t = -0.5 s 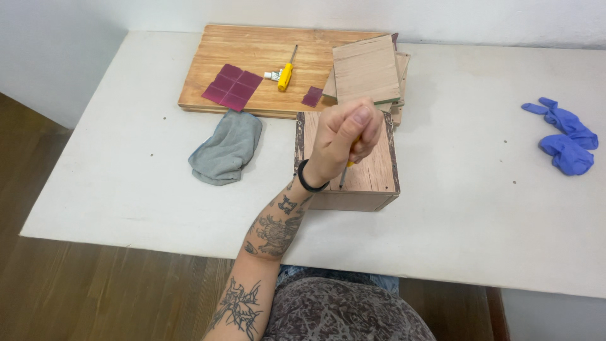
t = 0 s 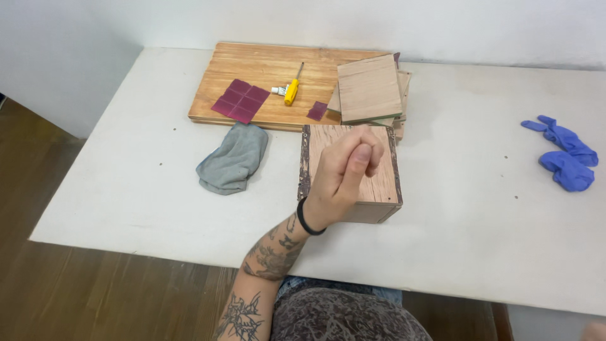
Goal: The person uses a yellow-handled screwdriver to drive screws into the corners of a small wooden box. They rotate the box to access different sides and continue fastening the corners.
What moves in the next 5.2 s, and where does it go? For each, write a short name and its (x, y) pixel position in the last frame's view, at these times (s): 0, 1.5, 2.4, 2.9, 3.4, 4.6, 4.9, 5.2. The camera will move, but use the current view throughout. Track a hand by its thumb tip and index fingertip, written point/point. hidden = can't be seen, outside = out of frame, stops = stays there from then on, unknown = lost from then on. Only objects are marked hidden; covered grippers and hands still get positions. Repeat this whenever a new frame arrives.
long yellow-handled screwdriver: hidden (355, 175) (355, 177) (343, 175) hidden (366, 179) (347, 175) (350, 175)
left hand: (370, 145)/(380, 168) (388, 133)/(373, 155) (353, 205)/(354, 180) (346, 204)/(341, 196) (343, 203)/(334, 199) (343, 206)/(328, 194) stops

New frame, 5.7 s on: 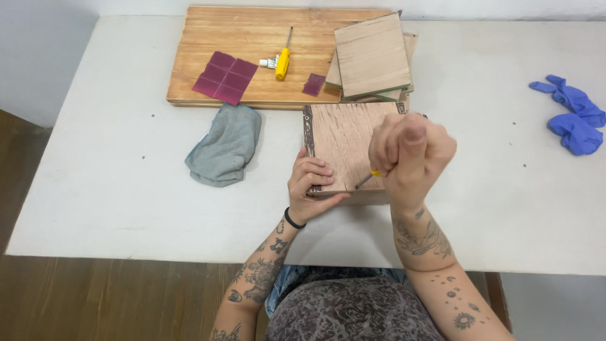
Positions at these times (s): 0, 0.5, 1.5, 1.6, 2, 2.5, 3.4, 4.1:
long yellow-handled screwdriver: (377, 171) (371, 169) (371, 168) (374, 170) (389, 169) (368, 172) (490, 213) (455, 164)
small wooden box: (356, 152) (356, 153) (355, 152) (357, 152) (356, 151) (355, 154) (359, 152) (353, 138)
left hand: (351, 193)/(334, 182) (351, 192)/(334, 181) (350, 192)/(334, 181) (350, 192)/(334, 181) (350, 191)/(333, 181) (349, 193)/(333, 182) (337, 190)/(296, 129) (316, 159)/(293, 133)
right hand: (413, 128)/(393, 167) (402, 187)/(404, 184) (412, 129)/(405, 171) (423, 128)/(406, 172) (424, 172)/(422, 174) (389, 132)/(393, 170) (452, 186)/(451, 190) (418, 136)/(418, 134)

